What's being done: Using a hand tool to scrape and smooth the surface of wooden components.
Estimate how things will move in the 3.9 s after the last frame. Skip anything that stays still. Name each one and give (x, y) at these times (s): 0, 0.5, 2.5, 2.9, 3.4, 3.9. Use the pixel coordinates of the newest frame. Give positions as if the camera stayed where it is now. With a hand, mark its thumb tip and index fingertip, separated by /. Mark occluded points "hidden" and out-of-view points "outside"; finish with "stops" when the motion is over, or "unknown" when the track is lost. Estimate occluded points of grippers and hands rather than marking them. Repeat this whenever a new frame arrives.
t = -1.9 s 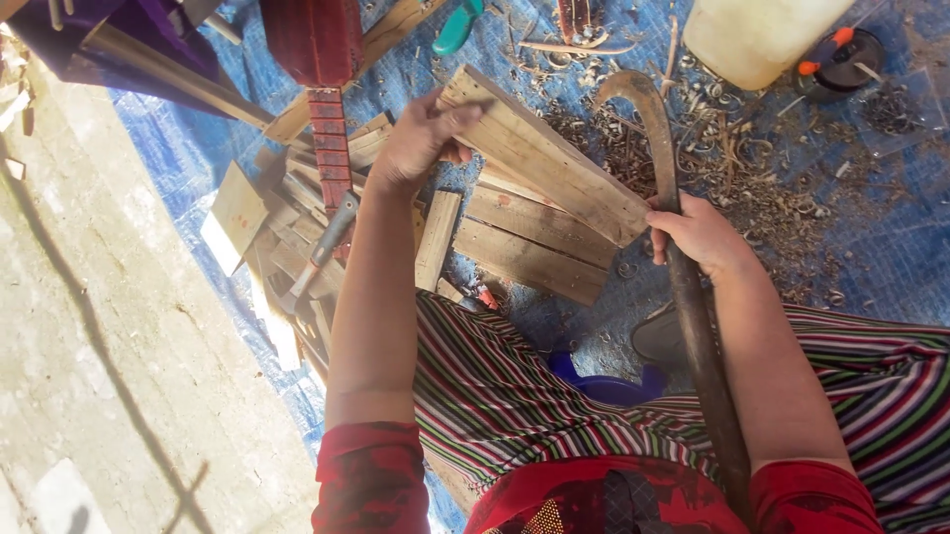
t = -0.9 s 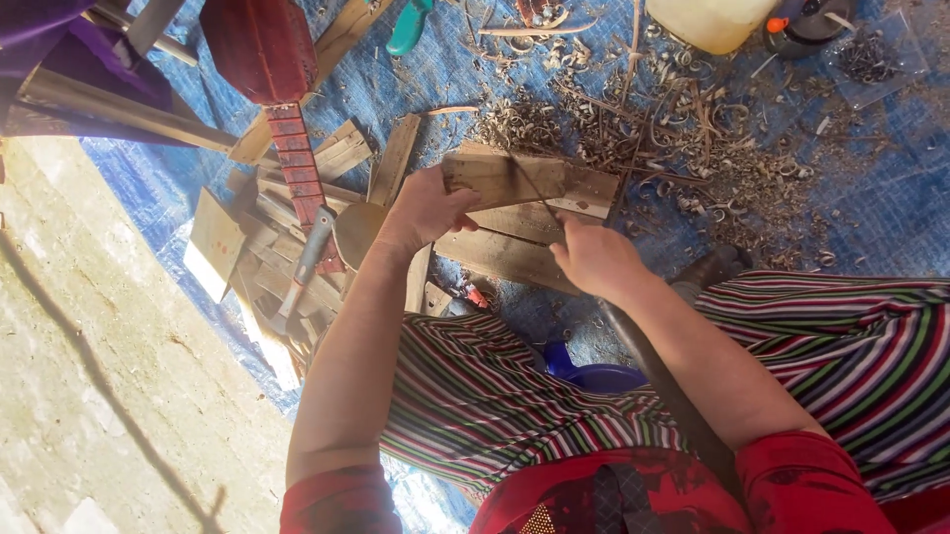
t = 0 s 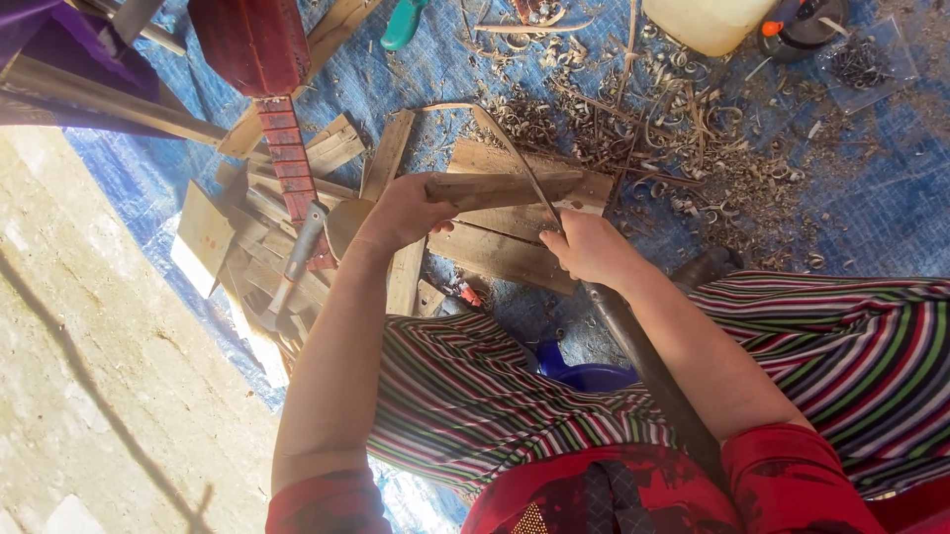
flat wooden plank: (502, 190) (499, 174) (615, 142) (615, 142) (581, 157) (547, 154)
long-handled hooked knife: (595, 285) (602, 280) (706, 245) (711, 242) (659, 264) (658, 262)
left hand: (449, 210)/(451, 200) (449, 190)/(455, 157) outside outside/(638, 516) (556, 136)/(551, 111) (521, 122)/(500, 80)
right hand: (551, 234)/(561, 220) (558, 228)/(554, 224) (679, 209)/(656, 191) (684, 202)/(660, 183) (629, 225)/(603, 209) (624, 218)/(598, 204)

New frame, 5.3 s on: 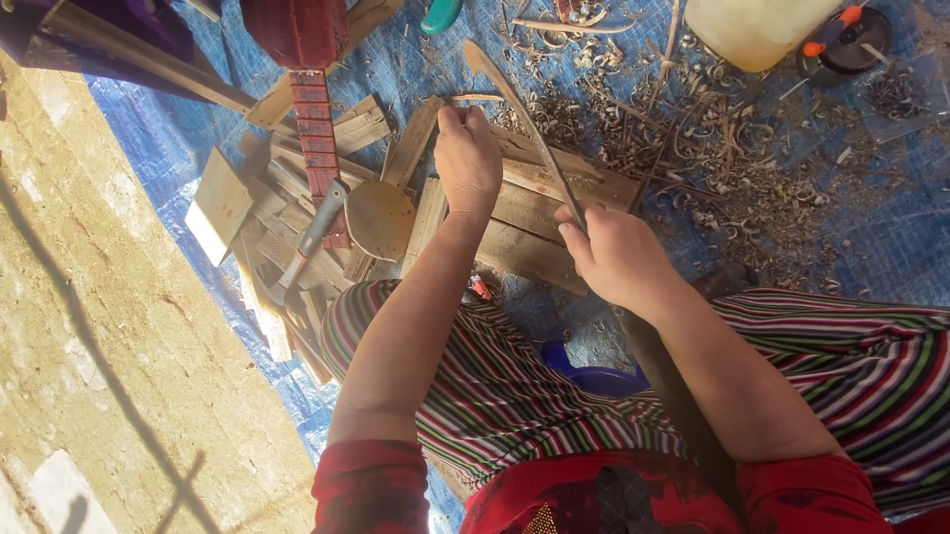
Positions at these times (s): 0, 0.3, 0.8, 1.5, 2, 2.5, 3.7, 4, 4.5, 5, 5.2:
long-handled hooked knife: (612, 289) (616, 291) (611, 285) (615, 309) (615, 312) (630, 284) (612, 317) (615, 305) (623, 299) stops
left hand: (472, 114)/(474, 120) (468, 113)/(471, 120) (474, 114)/(474, 119) (471, 115)/(470, 120) (472, 112)/(470, 118) (465, 99)/(468, 110) (468, 119)/(437, 153) (475, 115)/(440, 151) (480, 115)/(442, 150) (489, 116)/(448, 145) (498, 116)/(457, 143)
right hand: (567, 227)/(569, 220) (574, 224)/(586, 224) (576, 221)/(585, 229) (569, 237)/(581, 230) (577, 231)/(586, 244) (599, 222)/(602, 232) (572, 248)/(575, 233) (588, 238)/(593, 226) (593, 240)/(600, 222) (596, 244)/(603, 223) (599, 231)/(604, 206)

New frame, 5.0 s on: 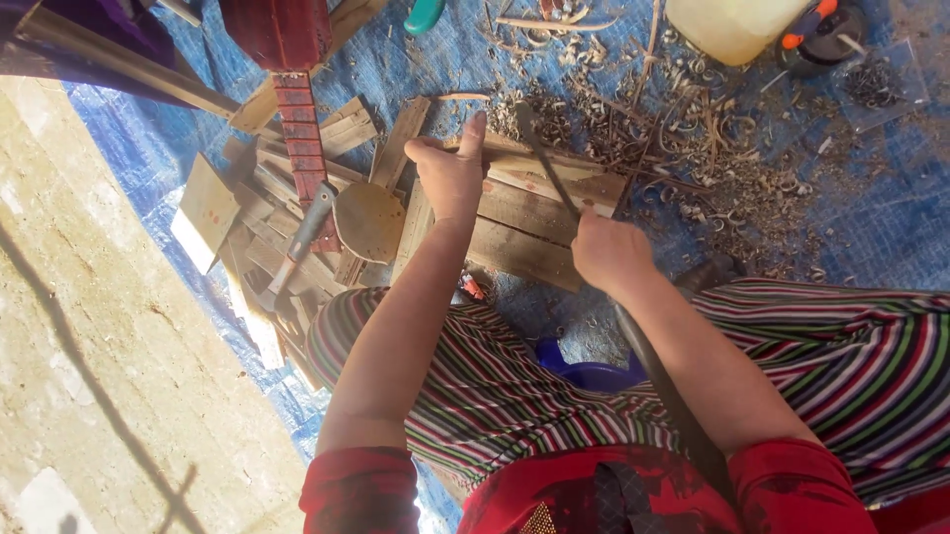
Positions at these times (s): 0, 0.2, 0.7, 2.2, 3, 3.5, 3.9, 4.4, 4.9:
flat wooden plank: (508, 150) (507, 151) (520, 160) (522, 170) (523, 169) (517, 146) (522, 151) (516, 148) (521, 161)
left hand: (472, 113)/(433, 143) (481, 113)/(442, 141) (490, 120)/(445, 141) (496, 133)/(449, 138) (503, 138)/(455, 140) (504, 136)/(477, 97) (513, 116)/(463, 117) (501, 118)/(456, 109) (505, 119)/(463, 116)
right hand: (583, 238)/(589, 216) (586, 224)/(590, 199) (598, 232)/(603, 227) (589, 240)/(595, 230) (602, 237)/(610, 235) (587, 244)/(569, 247) (590, 235)/(596, 231) (584, 236)/(589, 262) (596, 239)/(603, 247)

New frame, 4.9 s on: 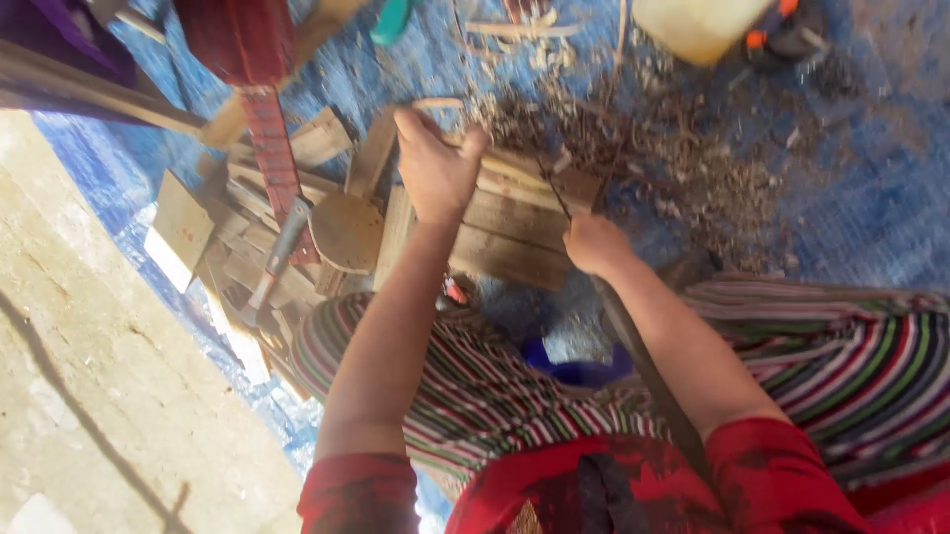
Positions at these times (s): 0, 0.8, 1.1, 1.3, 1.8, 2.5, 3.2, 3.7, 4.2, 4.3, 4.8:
flat wooden plank: (494, 165) (499, 146) (493, 158) (493, 152) (502, 167) (515, 143) (512, 142) (512, 150) (507, 145) (509, 140) (487, 140)
long-handled hooked knife: (601, 285) (606, 273) (602, 283) (602, 275) (597, 264) (624, 270) (619, 274) (615, 287) (626, 282) (633, 279) (628, 274)
left hand: (476, 124)/(434, 123) (482, 122)/(446, 121) (460, 129)/(431, 110) (467, 123)/(424, 109) (503, 132)/(439, 134) (507, 106)/(454, 105) (503, 107)/(459, 100) (498, 105)/(451, 104) (492, 107)/(448, 102) (490, 103)/(445, 99) (454, 94)/(410, 113)
right hand: (576, 237)/(584, 244) (577, 226)/(585, 229) (573, 240)/(578, 256) (568, 233)/(578, 221) (558, 210)/(562, 174) (585, 218)/(599, 204) (585, 234)/(582, 245) (589, 238)/(591, 251) (590, 222)/(581, 226) (598, 228)/(581, 220) (598, 229)/(590, 236)

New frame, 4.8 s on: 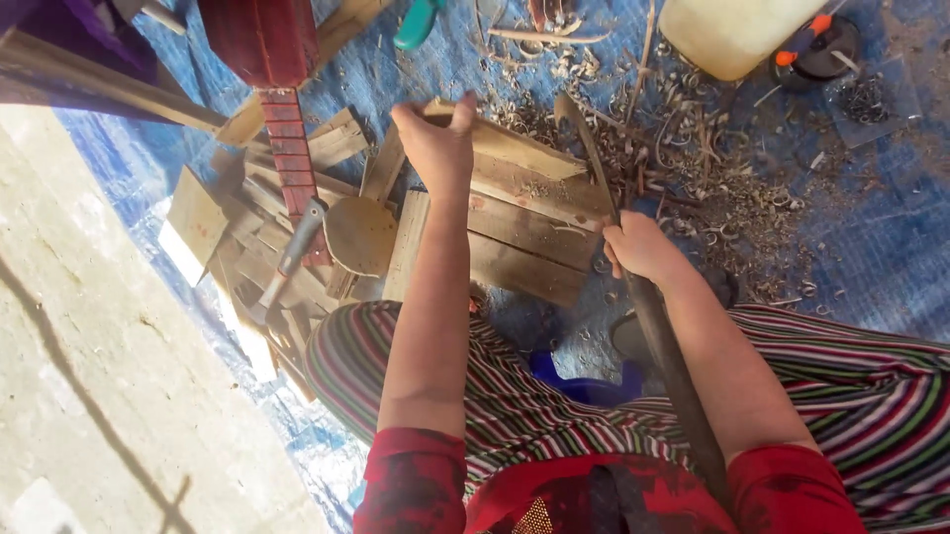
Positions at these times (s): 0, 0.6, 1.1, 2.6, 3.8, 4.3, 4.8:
flat wooden plank: (505, 142) (510, 178) (507, 185) (527, 190) (521, 174) stops
long-handled hooked knife: (640, 283) (622, 290) (610, 291) (627, 285) (650, 285) (646, 280) (630, 282)
left hand: (475, 95)/(430, 112) (491, 185)/(480, 169) (487, 206)/(476, 188) (501, 203)/(497, 190) (490, 186)/(488, 173) (490, 187)/(485, 175) (491, 180)/(460, 181)
right hand: (611, 237)/(603, 243) (586, 239)/(588, 246) (580, 237)/(589, 239) (589, 241)/(595, 262) (616, 222)/(603, 231) (603, 224)/(597, 248) (588, 228)/(596, 264)

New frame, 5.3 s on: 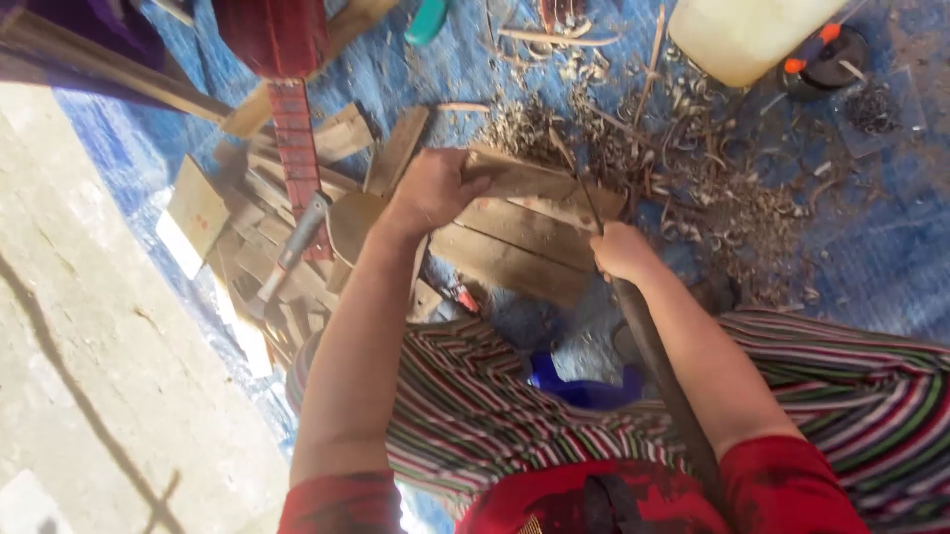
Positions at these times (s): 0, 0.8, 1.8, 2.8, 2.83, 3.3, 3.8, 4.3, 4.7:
flat wooden plank: (517, 178) (550, 178) (523, 163) (517, 158) (516, 157) (502, 157) (502, 162) (498, 159) (504, 168)
long-handled hooked knife: (623, 288) (637, 284) (648, 288) (641, 275) (640, 276) (622, 282) (607, 294) (596, 299) (598, 306)
left hand: (489, 169)/(456, 172) (514, 186)/(521, 188) (475, 172)/(494, 147) (464, 150)/(441, 140) (463, 147)/(438, 136) (454, 133)/(429, 126) (473, 135)/(444, 126) (470, 145)/(442, 141) (468, 145)/(444, 138)
right hand: (592, 232)/(599, 249) (609, 235)/(611, 245) (607, 220)/(600, 227) (603, 214)/(610, 224) (600, 213)/(606, 224) (590, 214)/(601, 222) (576, 223)/(586, 235) (549, 228)/(567, 237) (558, 229)/(568, 237)

